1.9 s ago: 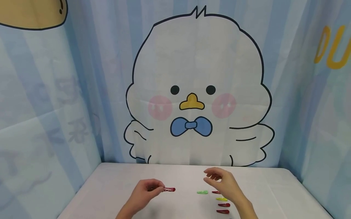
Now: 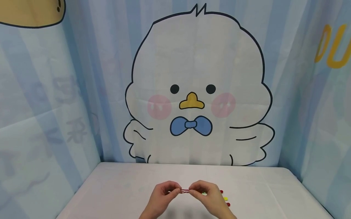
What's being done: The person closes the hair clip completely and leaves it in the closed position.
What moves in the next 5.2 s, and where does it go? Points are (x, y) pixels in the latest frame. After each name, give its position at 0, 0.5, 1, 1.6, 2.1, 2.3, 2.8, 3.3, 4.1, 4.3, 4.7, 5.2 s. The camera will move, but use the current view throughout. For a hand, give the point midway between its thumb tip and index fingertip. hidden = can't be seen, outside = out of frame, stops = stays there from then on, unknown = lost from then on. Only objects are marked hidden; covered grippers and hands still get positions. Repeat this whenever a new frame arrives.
red snap hair clip: (185, 191) (185, 190) (185, 191) (184, 190) (184, 190) (185, 190) (185, 191) (186, 191) (192, 186) (195, 187) (200, 188) (202, 193)
left hand: (182, 186) (182, 187) (182, 188) (182, 189) (181, 187) (181, 187) (182, 189) (182, 189) (172, 185) (169, 186) (163, 188) (156, 190)
right hand: (190, 188) (190, 188) (190, 188) (189, 187) (188, 187) (187, 188) (188, 189) (188, 189) (196, 186) (198, 186) (203, 188) (204, 192)

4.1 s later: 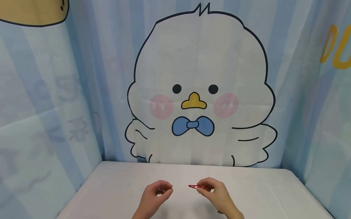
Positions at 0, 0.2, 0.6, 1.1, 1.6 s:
red snap hair clip: (194, 186) (197, 187) (202, 189) (203, 194) (205, 198)
left hand: (174, 186) (170, 187) (165, 188) (158, 191) (153, 192)
right hand: (198, 187) (200, 187) (204, 189) (206, 193) (207, 195)

